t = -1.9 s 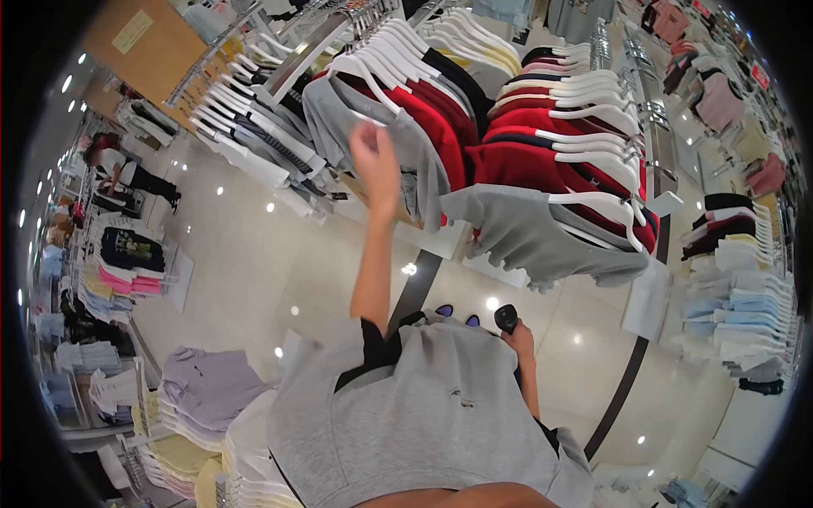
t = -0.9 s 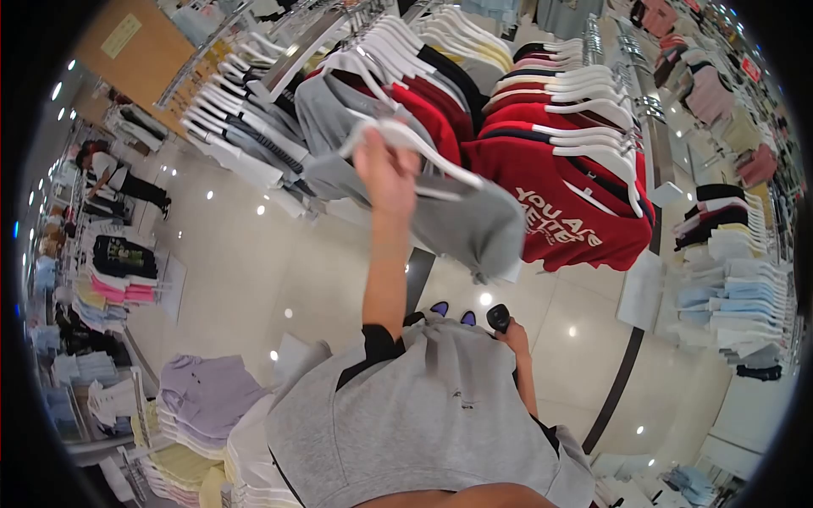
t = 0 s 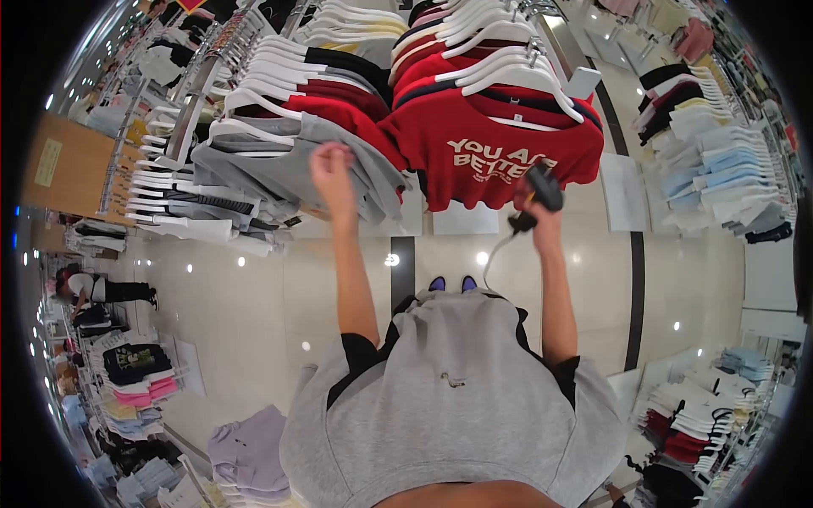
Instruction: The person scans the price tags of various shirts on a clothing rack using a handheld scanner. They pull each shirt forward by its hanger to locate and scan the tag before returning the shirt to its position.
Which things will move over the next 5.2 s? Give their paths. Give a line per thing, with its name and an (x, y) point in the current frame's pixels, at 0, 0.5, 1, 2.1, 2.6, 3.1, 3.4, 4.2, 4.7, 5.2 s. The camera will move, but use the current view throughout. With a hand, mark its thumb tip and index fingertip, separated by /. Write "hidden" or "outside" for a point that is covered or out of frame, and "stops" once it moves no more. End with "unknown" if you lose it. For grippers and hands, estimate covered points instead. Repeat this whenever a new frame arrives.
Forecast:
black handheld barcode scanner: (542, 189) (552, 173) (519, 192) (504, 263) (512, 268) (498, 267) (479, 266) (483, 262) (511, 274) (509, 234)
red 'YOU ARE BETTER' T-shirt on hanger: (493, 150) (493, 150) (495, 150) (500, 154) (506, 148) (498, 196) (390, 205) (308, 188) stops
navy graphic T-shirt on hanger: (429, 90) (429, 90) (429, 90) (429, 90) (429, 90) (429, 90) (429, 90) (429, 90) (501, 143) (510, 171)
left hand: (338, 149)/(337, 146) (459, 244)/(462, 236) (467, 257)/(467, 250) (487, 226)/(494, 218) (531, 116)/(531, 102) (527, 193)/(529, 185) (273, 160)/(313, 138) (468, 158)/(457, 144) (544, 147)/(537, 117) (535, 180)/(526, 169)
right hand: (528, 205)/(531, 187) (548, 185)/(561, 164) (516, 208)/(516, 191) (505, 280)/(513, 261) (512, 283)/(522, 263) (498, 282)/(508, 258) (482, 281)/(487, 259) (486, 280)/(494, 255) (510, 290)/(524, 269) (504, 249)/(514, 229)

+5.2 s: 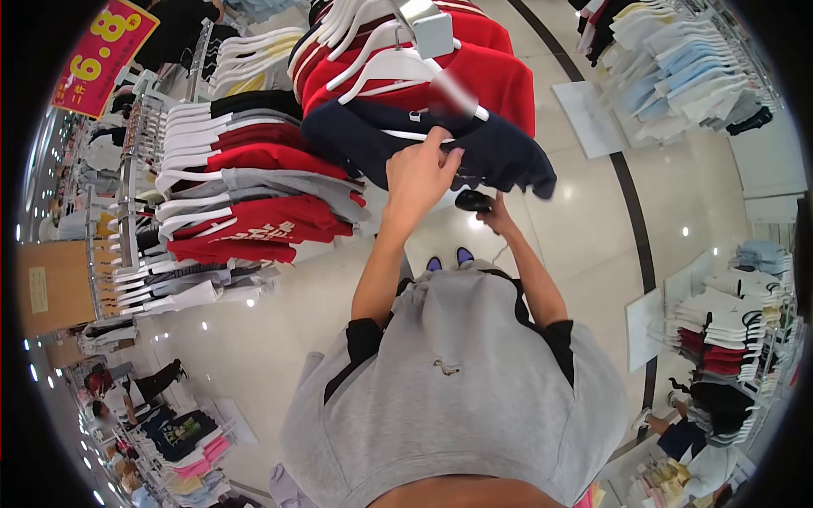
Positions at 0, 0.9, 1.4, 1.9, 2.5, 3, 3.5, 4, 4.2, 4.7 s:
black handheld barcode scanner: (475, 202) (505, 197) (506, 211) (488, 225) (482, 226) (467, 227) (467, 225) (466, 224) (466, 224) (486, 214)
navy graphic T-shirt on hanger: (432, 150) (447, 157) (443, 153) (443, 134) (433, 132) (434, 144) (425, 149) (437, 150) (437, 152) (420, 151)
left hand: (459, 151)/(447, 142) (466, 221)/(470, 213) (444, 222)/(451, 194) (433, 107)/(419, 94) (440, 72)/(423, 72) (438, 91)/(417, 95) (432, 107)/(420, 106) (397, 147)/(401, 133) (412, 163)/(419, 158) (420, 172)/(420, 164)
right hand: (474, 219)/(479, 194) (502, 212)/(495, 196) (501, 226)/(500, 216) (484, 244)/(487, 237) (479, 248)/(482, 238) (470, 246)/(471, 235) (470, 244)/(471, 232) (467, 243)/(468, 231) (468, 243)/(468, 231) (478, 236)/(475, 226)

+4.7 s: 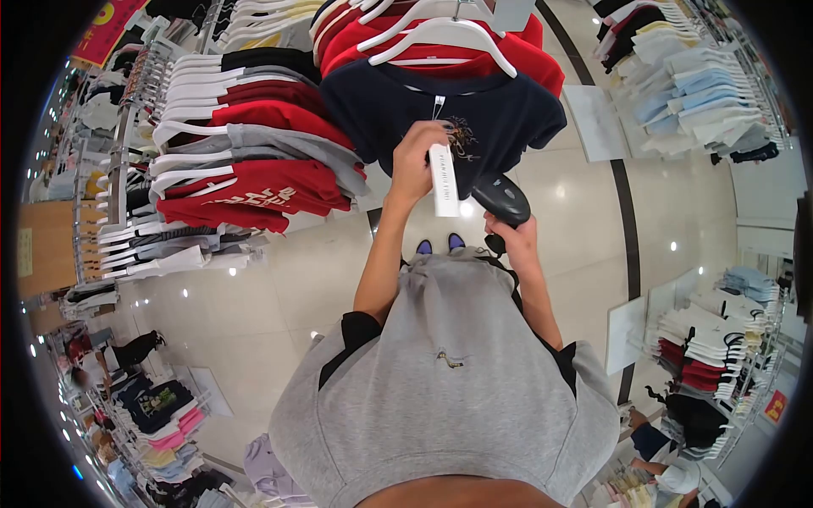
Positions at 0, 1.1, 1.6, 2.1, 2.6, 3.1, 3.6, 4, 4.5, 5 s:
black handheld barcode scanner: (502, 201) (492, 207) (483, 215) (471, 219) (465, 221) (463, 228) (442, 231) (426, 234) (437, 227) (471, 207)
navy graphic T-shirt on hanger: (447, 127) (446, 129) (440, 115) (440, 103) (448, 109) (444, 118) (312, 206) (241, 221) (241, 201) (241, 201)
red T-shirt with white lettering on hanger: (419, 57) (419, 57) (419, 57) (419, 57) (419, 57) (419, 57) (419, 57) (419, 57) (419, 57) (470, 92)
left hand: (442, 149)/(445, 141) (447, 95)/(424, 86) (407, 71)/(412, 64) (417, 63)/(430, 45) (444, 75)/(436, 54) (512, 77)/(520, 74) (145, 234)/(160, 198) (155, 184)/(167, 180) (387, 82)/(375, 64) (469, 102)/(461, 86)
right hand: (491, 222)/(490, 211) (496, 223)/(505, 195) (487, 233)/(495, 205) (477, 238)/(482, 209) (472, 238)/(478, 210) (469, 245)/(473, 219) (445, 240)/(441, 214) (438, 247)/(432, 218) (449, 245)/(447, 217) (476, 225)/(482, 199)

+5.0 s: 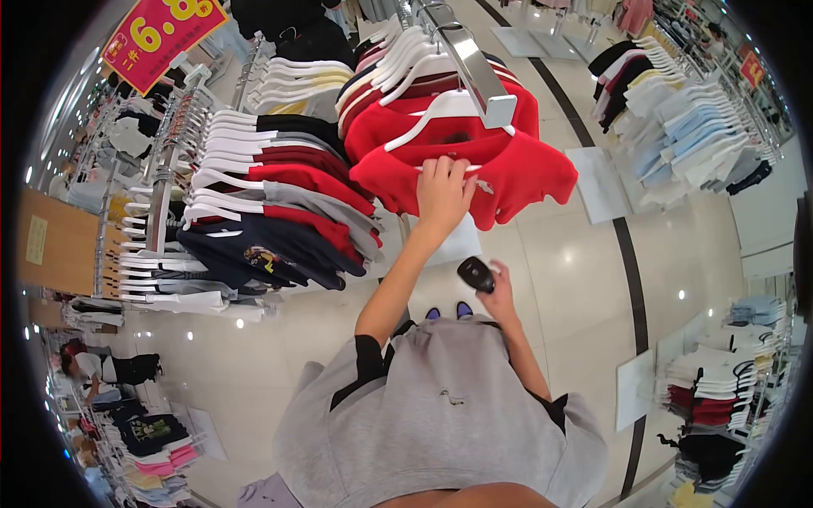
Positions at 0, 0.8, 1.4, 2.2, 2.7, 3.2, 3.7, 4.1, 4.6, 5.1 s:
black handheld barcode scanner: (476, 274) (501, 258) (500, 275) (476, 282) (509, 266) (474, 249) (476, 284) (473, 287) (435, 284) (444, 283)
red T-shirt with white lettering on hanger: (470, 178) (464, 198) (461, 194) (490, 200) (456, 202) (457, 185) (453, 171) (438, 213) (324, 267) (273, 258)
left hand: (473, 179)/(466, 166) (471, 277)/(471, 264) (450, 166)/(445, 154) (470, 145)/(486, 130) (430, 166)/(438, 167) (439, 176)/(444, 175) (453, 105)/(463, 95) (479, 205)/(484, 194) (190, 232)/(198, 209) (323, 188)/(317, 184)
right hand: (481, 291)/(486, 266) (501, 275)/(496, 262) (499, 293)/(504, 276) (478, 300)/(484, 284) (501, 280)/(513, 255) (475, 271)/(487, 237) (478, 304)/(485, 277) (472, 304)/(477, 274) (443, 300)/(440, 272) (453, 300)/(452, 270)

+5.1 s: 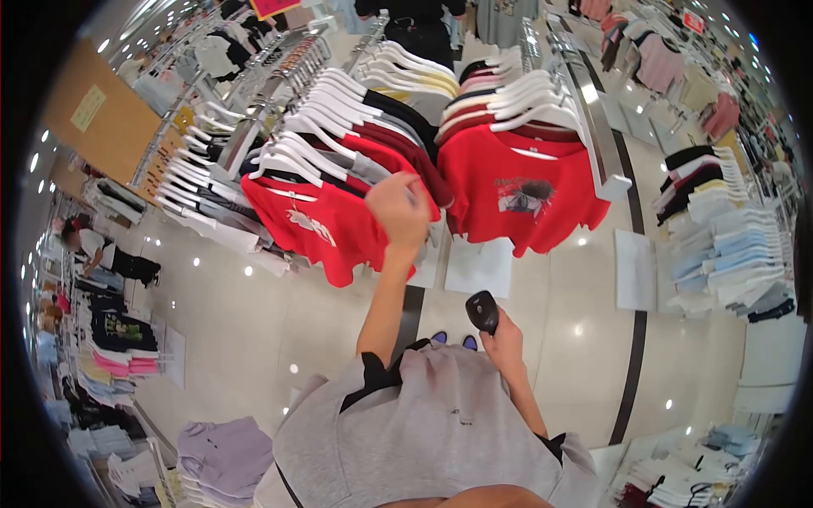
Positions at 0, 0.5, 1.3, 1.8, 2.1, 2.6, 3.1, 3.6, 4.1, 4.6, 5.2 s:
black handheld barcode scanner: (483, 312) (496, 322) (492, 317) (500, 324) (494, 325) (492, 327) (494, 328) (517, 320) (510, 304) (511, 317) (504, 317)
red T-shirt with dark picture on hanger: (523, 190) (544, 198) (531, 250) (536, 243) (535, 227) (572, 247) (533, 242) (511, 243) (533, 239) (537, 233) (525, 223)
left hand: (417, 184)/(414, 178) (526, 138)/(519, 128) (535, 206)/(539, 201) (547, 205)/(545, 199) (530, 190)/(518, 187) (563, 221)/(574, 196) (515, 186)/(528, 175) (456, 182)/(474, 169) (524, 235)/(521, 228) (530, 186)/(514, 167) (510, 181)/(507, 185)
right hand: (485, 331)/(494, 304) (497, 339)/(508, 316) (493, 336)/(503, 312) (500, 344)/(512, 320) (496, 344)/(506, 320) (494, 346)/(503, 323) (494, 348)/(504, 325) (509, 335)/(520, 318) (505, 322)/(515, 306) (502, 331)/(510, 322) (496, 332)/(505, 319)

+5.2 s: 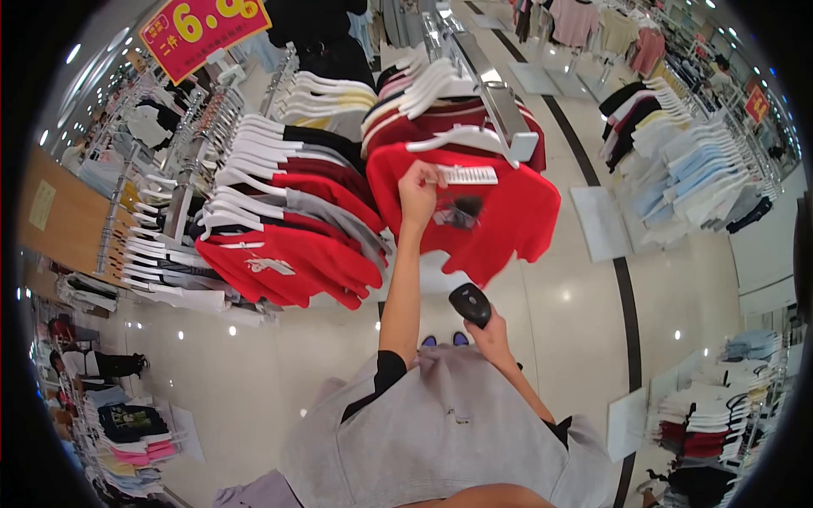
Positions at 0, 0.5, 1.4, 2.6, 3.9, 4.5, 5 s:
black handheld barcode scanner: (471, 305) (466, 301) (460, 304) (445, 310) (474, 315) (472, 314) (467, 313)
red T-shirt with dark picture on hanger: (464, 210) (477, 204) (403, 262) (273, 300) (285, 274) stops
maroon graphic T-shirt on hanger: (445, 131) (445, 131) (445, 131) (445, 131) (462, 172) (485, 197) (520, 248)
left hand: (436, 174)/(433, 178) (486, 179)/(473, 165) (483, 205)/(475, 169) (206, 242)/(207, 231) (457, 120)/(445, 125) (469, 192)/(460, 167) (505, 237)/(503, 198)
right hand: (468, 321)/(474, 307) (463, 318)/(469, 303) (460, 320)/(462, 306) (447, 325)/(449, 309) (474, 331)/(479, 316) stops

